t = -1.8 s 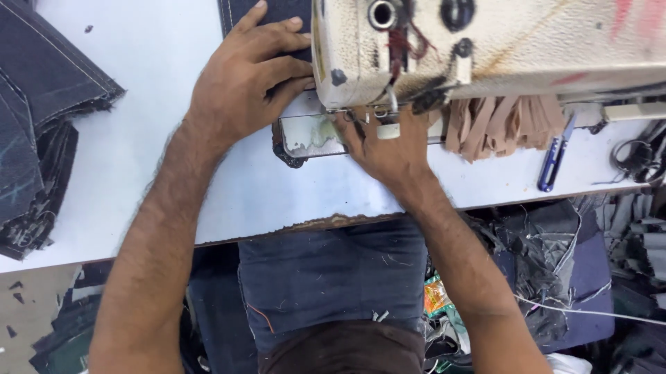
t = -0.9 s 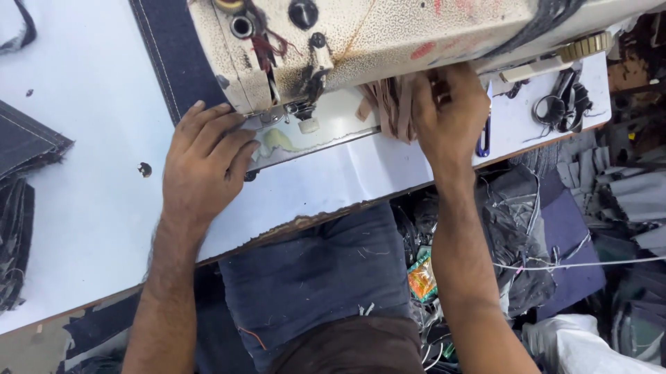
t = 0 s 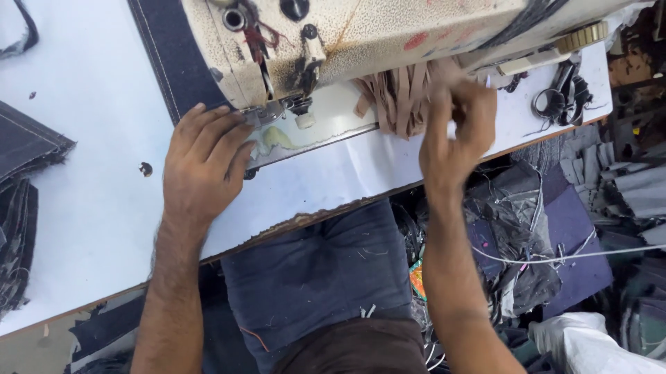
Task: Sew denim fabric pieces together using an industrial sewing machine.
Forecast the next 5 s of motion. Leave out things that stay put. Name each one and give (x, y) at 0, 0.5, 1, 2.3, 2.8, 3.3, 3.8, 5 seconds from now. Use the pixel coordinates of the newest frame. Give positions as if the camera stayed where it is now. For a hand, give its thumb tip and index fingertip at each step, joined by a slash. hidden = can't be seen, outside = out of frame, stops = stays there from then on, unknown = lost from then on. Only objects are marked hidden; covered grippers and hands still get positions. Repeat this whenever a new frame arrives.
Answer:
tan fabric strip: (450, 79) (322, 222) (270, 172) (269, 173) (272, 173) (274, 154) (277, 138) hidden
dark denim pocket piece: outside outside outside outside (44, 201) (151, 201) (246, 200) (278, 195)
left hand: (253, 142)/(247, 127) (321, 230)/(318, 198) (262, 132)/(254, 112) outside unknown
right hand: (441, 90)/(443, 91) (330, 230)/(331, 217) (286, 185)/(285, 159) (268, 211)/(262, 158) (268, 211)/(266, 155) (292, 200)/(292, 167) (313, 205)/(304, 176) (289, 214)/(282, 172)

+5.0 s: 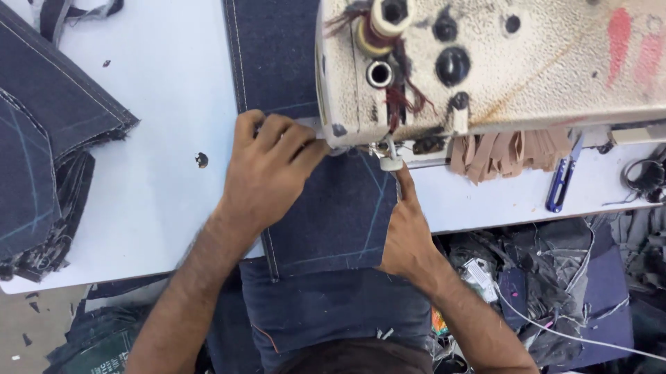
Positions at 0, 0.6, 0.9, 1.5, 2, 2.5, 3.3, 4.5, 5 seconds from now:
dark denim pocket piece: (328, 206) (326, 208) (326, 208) (324, 205) (325, 203) (329, 196) (327, 193) (316, 174) (316, 174)
left hand: (318, 152)/(319, 142) (320, 152)/(319, 143) (317, 155)/(321, 145) (318, 149)/(314, 134) (323, 172)/(325, 147) (333, 184)/(329, 148) (332, 167)/(329, 140) (332, 254)/(331, 243) (333, 253)/(333, 241)
right hand: (341, 233)/(341, 187) (347, 229)/(342, 191) (345, 232)/(342, 190) (344, 232)/(342, 190) (338, 233)/(341, 181) (346, 203)/(347, 166) (342, 186)/(344, 149) (342, 264)/(346, 248) (341, 264)/(346, 248)

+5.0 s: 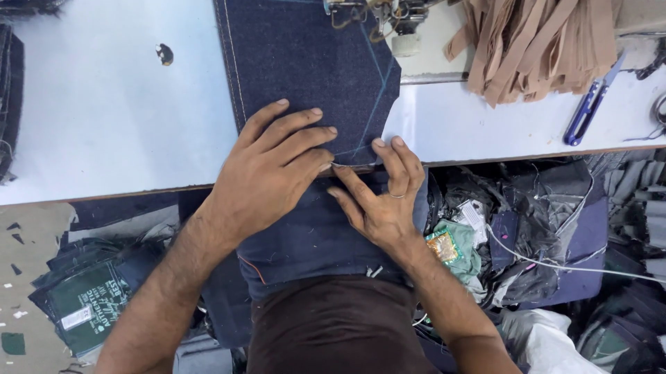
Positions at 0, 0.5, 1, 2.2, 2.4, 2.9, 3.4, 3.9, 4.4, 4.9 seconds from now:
dark denim pocket piece: (309, 78) (301, 76) (298, 72) outside outside outside outside outside outside outside
tan fabric strip: hidden hidden hidden hidden hidden hidden hidden (591, 46) (340, 128) (333, 92)
left hand: (323, 169)/(324, 157) (319, 181)/(317, 166) (316, 170)/(320, 156) (296, 17)/(294, 5) (297, 12)/outside (312, 70)/(310, 61) (309, 72)/(307, 62) (312, 80)/(311, 66) (330, 104)/(337, 69) (333, 61)/(327, 24)
right hand: (332, 191)/(339, 171) (338, 189)/(339, 161) (337, 189)/(340, 153) (331, 66)/(341, 25) (327, 65)/(343, 26) (467, 101)/(484, 85) (530, 4)/(548, 20) (559, 61)/(556, 54) (348, 137)/(358, 112) (331, 131)/(333, 95)

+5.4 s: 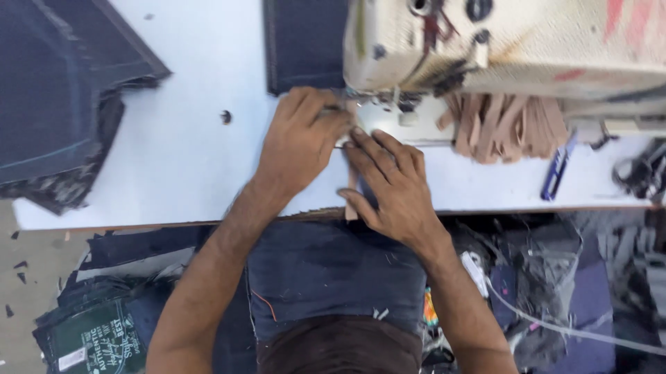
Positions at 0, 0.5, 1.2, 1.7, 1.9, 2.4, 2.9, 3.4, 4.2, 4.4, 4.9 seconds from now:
tan fabric strip: (352, 161) (343, 167) (343, 164) (346, 163) (344, 161) (345, 162) (343, 161) (341, 114) hidden hidden hidden
dark denim pocket piece: (40, 99) outside outside (134, 139) (244, 169) (274, 167) (259, 225) (332, 181) stops
left hand: (342, 125)/(341, 113) outside outside (84, 164)/(69, 135) (191, 158)/(187, 132) (260, 120)/(251, 84) (232, 220)/(246, 189) (328, 124)/(332, 110) (328, 116)/(329, 107) (326, 112)/(329, 105) (326, 116)/(333, 100)
right hand: (342, 191)/(350, 146) (336, 196)/(344, 146) (336, 196)/(346, 147) (344, 199)/(356, 157) (340, 195)/(344, 148) (339, 194)/(345, 147) (339, 194)/(342, 149) (339, 217)/(351, 168) (338, 224)/(348, 178) (339, 223)/(346, 176) (337, 216)/(343, 169)

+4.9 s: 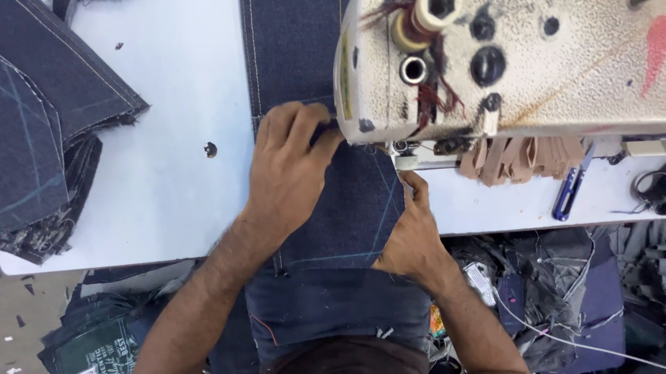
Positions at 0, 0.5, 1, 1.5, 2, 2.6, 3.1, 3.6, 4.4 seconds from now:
dark denim pocket piece: (337, 202) (327, 196) (332, 189) (333, 182) (333, 176) (324, 168) stops
left hand: (329, 145)/(336, 128) (336, 172)/(337, 142) (338, 173)/(339, 140) (338, 164)/(338, 131) (340, 159)/(339, 132) (334, 253)/(341, 220) (331, 242)/(335, 225) (334, 245)/(337, 231) (326, 244)/(330, 227)
right hand: (345, 246)/(349, 196) (366, 222)/(367, 183) (349, 189)/(352, 153) (351, 178)/(353, 142) (352, 173)/(355, 136) (366, 224)/(367, 216) (367, 254)/(374, 246) (346, 250)/(350, 240) (352, 251)/(362, 240)

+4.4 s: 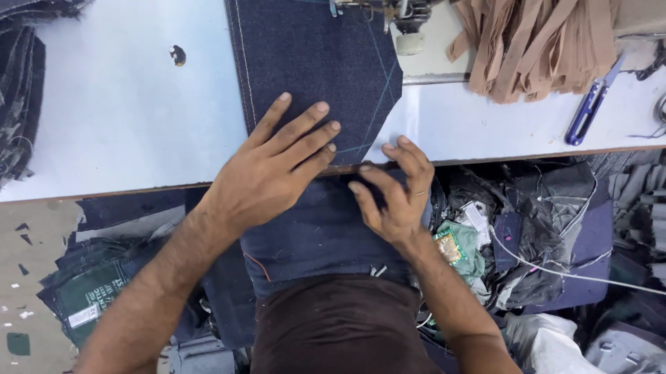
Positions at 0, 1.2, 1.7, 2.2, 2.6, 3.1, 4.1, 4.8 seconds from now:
dark denim pocket piece: (316, 75) (301, 31) outside outside outside outside outside outside
left hand: (321, 171)/(326, 152) (325, 147)/(328, 127) (315, 83)/(318, 63) (302, 17)/(303, 1) outside (300, 27)/(294, 12) (310, 24)/(303, 15) (421, 120)/(438, 107)
right hand: (351, 184)/(362, 169) (343, 170)/(346, 124) (334, 107)/(345, 66) (347, 57)/(362, 12) (343, 54)/(359, 22) (511, 78)/(528, 61) (549, 14)/(556, 7) (528, 15)/(550, 8)

